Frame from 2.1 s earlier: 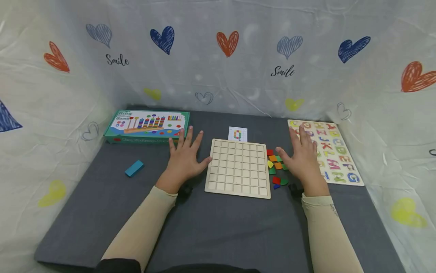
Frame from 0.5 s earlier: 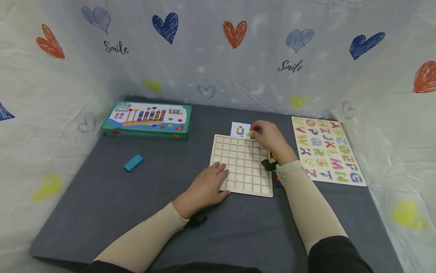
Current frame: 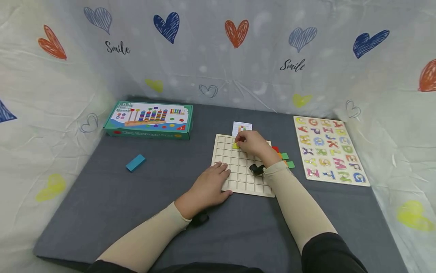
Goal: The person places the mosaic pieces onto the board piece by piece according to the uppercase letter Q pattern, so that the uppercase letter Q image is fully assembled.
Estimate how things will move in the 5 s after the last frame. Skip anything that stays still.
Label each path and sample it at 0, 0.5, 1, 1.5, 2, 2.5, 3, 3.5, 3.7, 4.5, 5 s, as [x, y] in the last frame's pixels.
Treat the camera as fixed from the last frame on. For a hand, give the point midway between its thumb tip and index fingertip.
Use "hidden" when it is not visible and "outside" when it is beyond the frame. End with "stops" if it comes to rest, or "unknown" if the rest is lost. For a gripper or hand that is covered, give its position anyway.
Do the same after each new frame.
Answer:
red square mosaic piece: [276, 149] [276, 149] [276, 149] [276, 149] [276, 149] [275, 150] [275, 149] [270, 142] [254, 143] [243, 149] [243, 149]
right hand: [235, 144] [235, 146] [235, 146] [244, 140] [282, 145] [273, 149] [274, 149] [270, 144] [255, 143] [243, 148] [243, 148]

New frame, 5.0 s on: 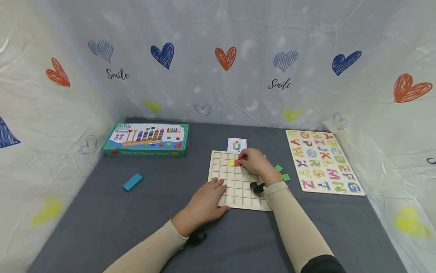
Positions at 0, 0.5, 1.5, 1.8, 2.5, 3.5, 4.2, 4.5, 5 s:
yellow quarter-circle mosaic piece: [270, 175] [270, 175] [270, 175] [271, 175] [270, 175] [248, 162] stops
right hand: [237, 161] [237, 162] [269, 167] [269, 175] [267, 175] [249, 161] stops

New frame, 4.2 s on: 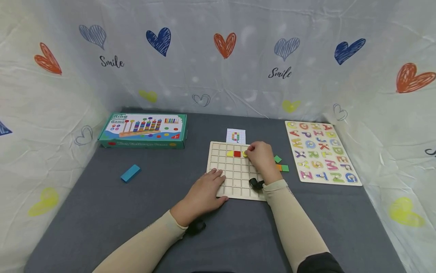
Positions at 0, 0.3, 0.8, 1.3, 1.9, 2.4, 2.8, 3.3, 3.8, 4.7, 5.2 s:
green square mosaic piece: [277, 159] [277, 159] [277, 159] [277, 159] [276, 159] [277, 158] [275, 151] [246, 158] stops
right hand: [245, 153] [244, 153] [245, 153] [272, 151] [276, 159] [276, 159] [274, 152] [246, 156] [243, 159] stops

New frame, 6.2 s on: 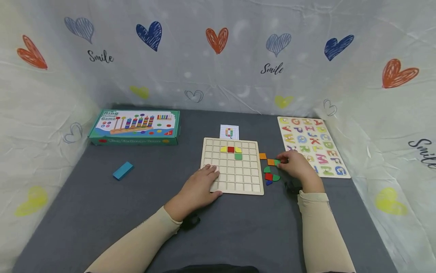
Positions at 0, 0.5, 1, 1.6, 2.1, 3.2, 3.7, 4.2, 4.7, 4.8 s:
green square mosaic piece: [278, 162] [278, 162] [267, 155] [238, 161] stops
orange square mosaic piece: [271, 162] [271, 162] [271, 162] [271, 162] [271, 162] [271, 162] [270, 162] [270, 162] [270, 160] [266, 155]
right hand: [275, 162] [277, 162] [267, 154] [237, 160] [237, 161] [261, 150] [270, 161] [269, 162] [269, 159] [265, 155]

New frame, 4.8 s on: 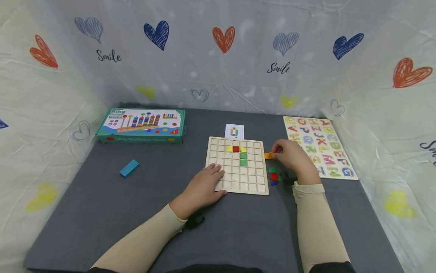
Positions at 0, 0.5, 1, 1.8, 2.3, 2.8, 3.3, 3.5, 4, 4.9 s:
orange square mosaic piece: [272, 155] [230, 153] stops
orange square mosaic piece: [268, 156] [268, 156] [268, 156] [268, 156] [268, 156] [268, 156] [268, 155] [268, 155] [270, 153] [227, 160]
right hand: [271, 155] [231, 150] [228, 153] [228, 154] [233, 151] [270, 148] [265, 155] [265, 155] [270, 152] [226, 157]

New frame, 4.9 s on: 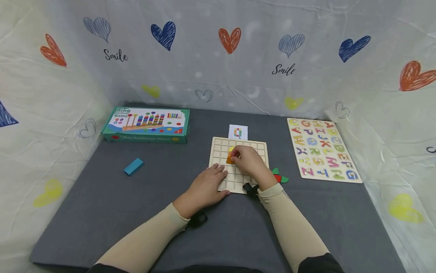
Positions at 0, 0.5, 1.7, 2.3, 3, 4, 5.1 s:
green quarter-circle mosaic piece: [275, 171] [275, 171] [275, 171] [274, 170] [264, 159] [231, 168] [232, 168]
right hand: [230, 158] [230, 160] [269, 156] [272, 169] [261, 159] [228, 167] [230, 170]

